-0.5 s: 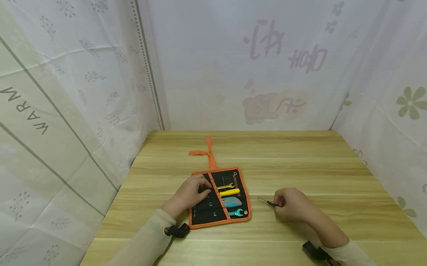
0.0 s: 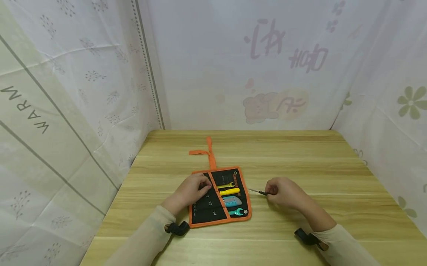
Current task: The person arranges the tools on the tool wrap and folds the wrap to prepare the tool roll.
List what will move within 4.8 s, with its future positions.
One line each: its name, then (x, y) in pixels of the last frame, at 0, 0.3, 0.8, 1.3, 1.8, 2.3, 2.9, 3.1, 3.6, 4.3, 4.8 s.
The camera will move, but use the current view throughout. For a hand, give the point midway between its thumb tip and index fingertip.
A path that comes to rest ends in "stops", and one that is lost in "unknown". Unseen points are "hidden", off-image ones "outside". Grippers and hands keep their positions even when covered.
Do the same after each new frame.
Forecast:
small black screwdriver: (262, 193) (259, 189) (252, 184) (242, 180) (237, 178) (229, 178) (223, 180) stops
right hand: (264, 198) (260, 194) (253, 189) (242, 183) (236, 180) (228, 178) (220, 179) (218, 180) (221, 181) (220, 181) (217, 182)

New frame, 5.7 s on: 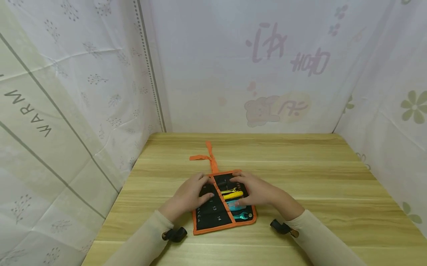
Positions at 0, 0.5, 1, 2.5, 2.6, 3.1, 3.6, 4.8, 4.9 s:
black tool wrap with orange trim: (223, 202) (223, 201) (227, 199) (235, 184) stops
small black screwdriver: (223, 184) (223, 184) (226, 184) (236, 172) (236, 172) (235, 172) (235, 172) (236, 177) (236, 177)
left hand: (208, 191) (203, 208) (207, 208) (216, 189) (216, 190) (211, 199) (208, 197) stops
right hand: (227, 193) (240, 208) (244, 208) (250, 194) (250, 194) (251, 203) (252, 203) (254, 195) (253, 195)

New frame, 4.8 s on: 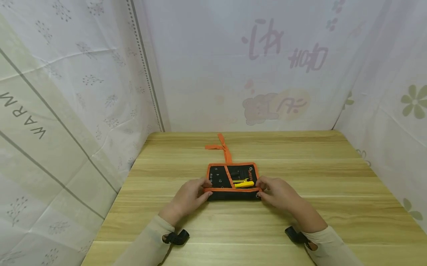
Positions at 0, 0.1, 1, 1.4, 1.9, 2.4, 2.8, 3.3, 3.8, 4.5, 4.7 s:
black tool wrap with orange trim: (234, 183) (233, 183) (233, 183) (234, 183) (234, 189) (235, 189) (237, 190) (236, 191) (235, 193) (236, 199) (236, 199)
small black screwdriver: (234, 175) (234, 175) (234, 175) (235, 178) (236, 186) (237, 186) (239, 187) hidden hidden hidden hidden

